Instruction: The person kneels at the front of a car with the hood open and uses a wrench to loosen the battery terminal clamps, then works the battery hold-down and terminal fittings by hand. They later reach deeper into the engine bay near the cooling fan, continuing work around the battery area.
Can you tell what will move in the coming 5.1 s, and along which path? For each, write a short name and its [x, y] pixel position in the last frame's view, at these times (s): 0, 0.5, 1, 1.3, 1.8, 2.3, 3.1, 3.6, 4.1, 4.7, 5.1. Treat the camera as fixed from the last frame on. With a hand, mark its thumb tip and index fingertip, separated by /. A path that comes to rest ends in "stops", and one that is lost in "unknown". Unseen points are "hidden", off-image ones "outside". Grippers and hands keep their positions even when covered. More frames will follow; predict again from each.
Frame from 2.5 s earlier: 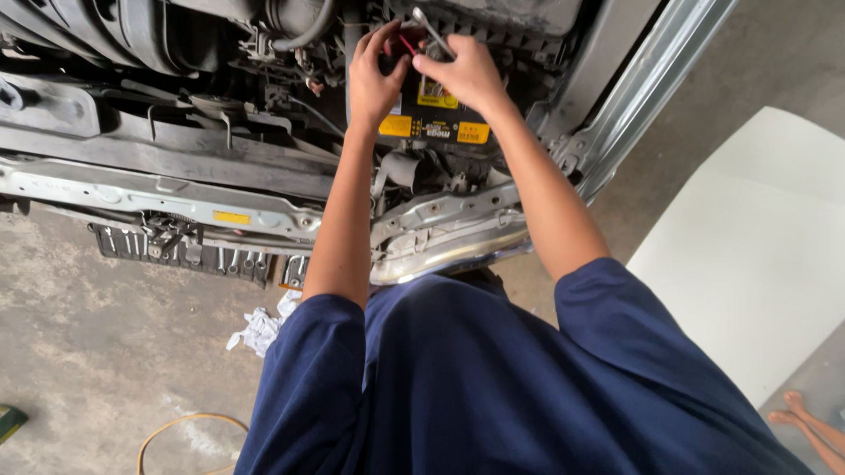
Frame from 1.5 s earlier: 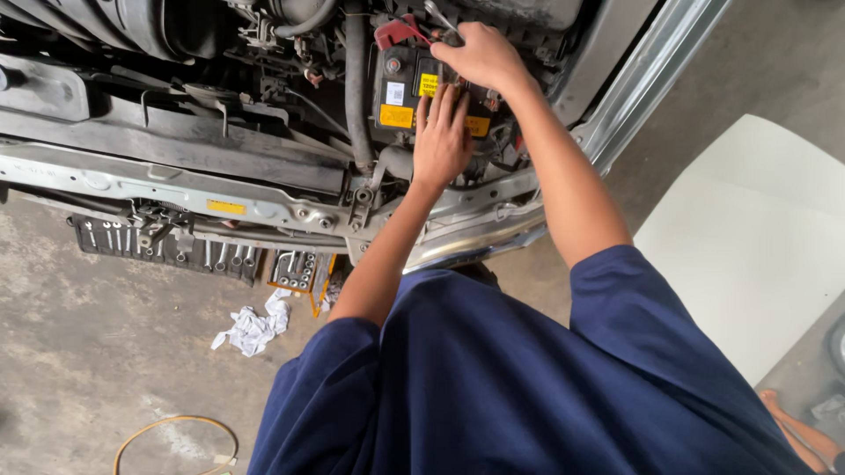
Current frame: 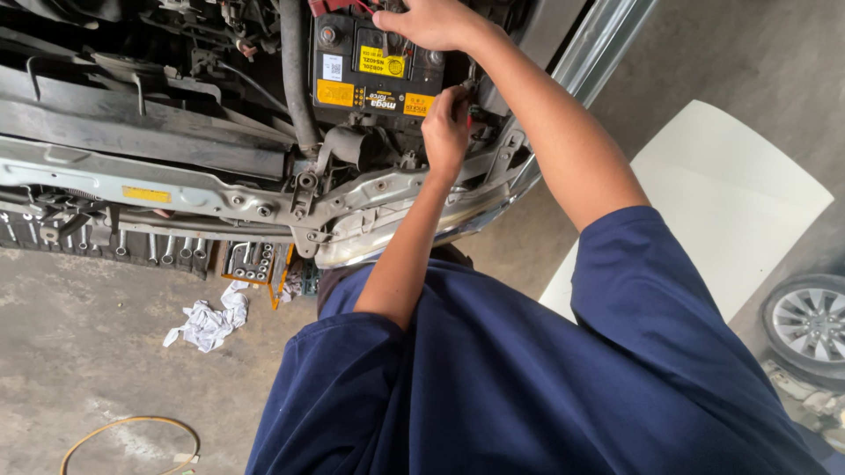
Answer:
black car battery with yellow labels: [379, 73] [379, 73] [379, 73] [381, 66] [373, 65] [351, 87] [258, 328] [264, 371] [276, 356] [310, 366] [410, 375]
small silver wrench: hidden hidden hidden hidden outside outside [300, 31] [307, 40] [336, 41] [373, 42] [366, 46]
battery cable clamp with red cover: hidden hidden outside outside outside outside [317, 49] [310, 56] [313, 83] [287, 52] [287, 52]
left hand: [465, 93]/[461, 80] [444, 136]/[445, 115] [407, 45]/[406, 18] [408, 35]/[417, 7] [424, 86]/[392, 75] [382, 100]/[351, 112] [233, 368]/[238, 403] [243, 401]/[269, 422] [254, 389]/[273, 403] [305, 393]/[325, 400] [398, 398]/[416, 400]

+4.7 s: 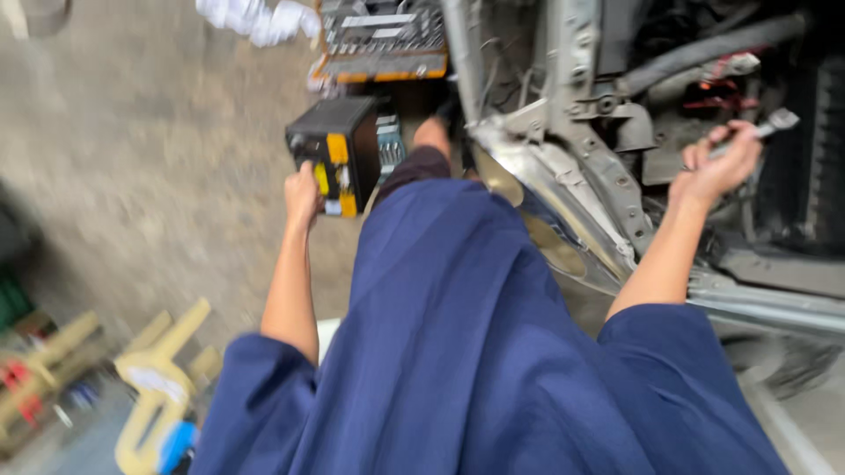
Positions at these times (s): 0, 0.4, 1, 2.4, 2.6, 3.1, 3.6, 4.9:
black car battery with yellow labels: [334, 156] [361, 255] [323, 263] [296, 127] [279, 116] [296, 108] stops
small silver wrench: [755, 133] [759, 131] [326, 133] hidden hidden [484, 163] [610, 215] hidden
left hand: [306, 162]/[310, 189] [327, 256]/[339, 276] [285, 266]/[295, 277] [244, 108]/[242, 113] [247, 81]/[255, 74] [425, 130]/[438, 128] [475, 101]/[487, 99] [391, 154]/[394, 156]
right hand: [761, 120]/[738, 117] [757, 124]/[739, 123] [329, 141]/[333, 144] [345, 148]/[350, 150] [356, 141]/[359, 142] [475, 168]/[482, 170] [607, 195]/[583, 192] [597, 155]/[594, 149]

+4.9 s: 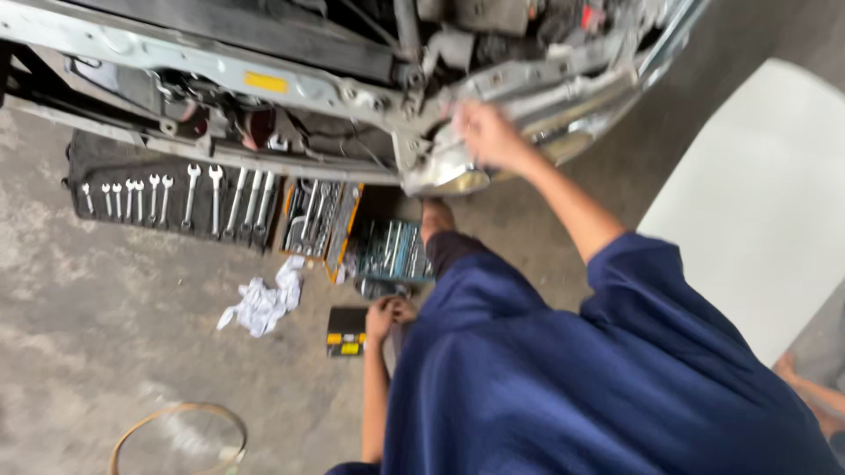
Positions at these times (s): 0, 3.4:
right hand: [457, 125]/[452, 124] outside

